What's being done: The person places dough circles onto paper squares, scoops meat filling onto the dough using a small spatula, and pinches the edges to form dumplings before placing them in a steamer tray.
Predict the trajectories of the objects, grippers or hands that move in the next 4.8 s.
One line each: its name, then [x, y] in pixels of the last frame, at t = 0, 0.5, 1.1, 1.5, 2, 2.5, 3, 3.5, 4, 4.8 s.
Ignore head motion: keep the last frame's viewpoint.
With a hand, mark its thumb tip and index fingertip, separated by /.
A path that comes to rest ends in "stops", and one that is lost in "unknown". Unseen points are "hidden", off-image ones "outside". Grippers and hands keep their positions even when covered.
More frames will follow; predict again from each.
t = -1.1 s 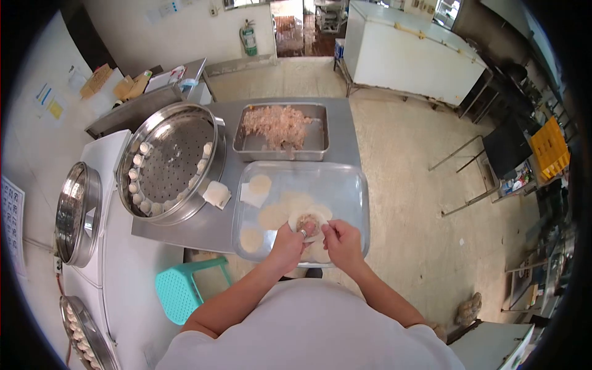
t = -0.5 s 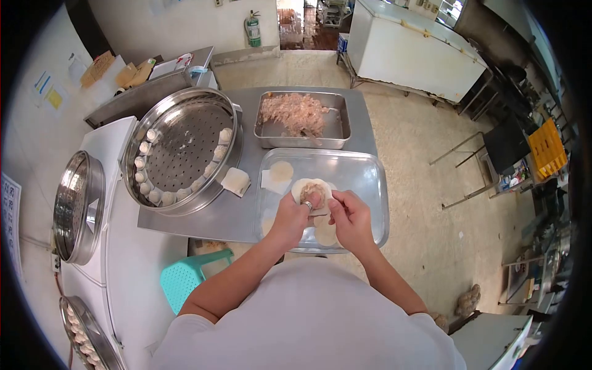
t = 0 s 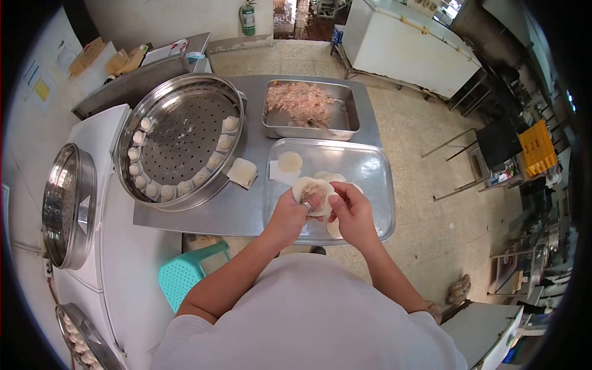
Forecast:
dough wrapper with meat filling: [314, 197] [321, 196] [331, 197] [333, 200] [328, 200] [324, 207] [326, 203] [324, 206] [324, 194] [318, 188]
left hand: [318, 193]/[322, 189] [322, 188]/[328, 187] [338, 197]/[339, 196] [339, 202]/[341, 202] [334, 196]/[337, 200] [331, 208]/[331, 204] [330, 201]/[333, 199] [327, 201]/[330, 196] [313, 171]/[322, 177] [305, 163]/[315, 177]
right hand: [332, 195]/[328, 196] [337, 196]/[337, 198] [347, 199]/[347, 199] [348, 198]/[349, 197] [343, 200]/[344, 199] [340, 209]/[340, 204] [341, 207]/[343, 205] [335, 208]/[337, 207] [329, 197]/[332, 195] [327, 190]/[327, 187]

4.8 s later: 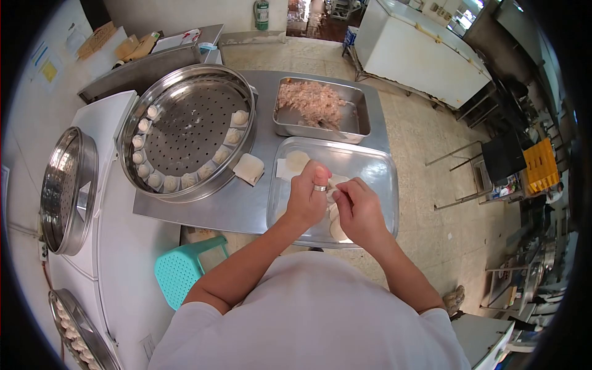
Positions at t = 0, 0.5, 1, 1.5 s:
left hand: [320, 166]/[327, 180] [318, 157]/[335, 178] [308, 158]/[329, 185] [306, 149]/[332, 184]

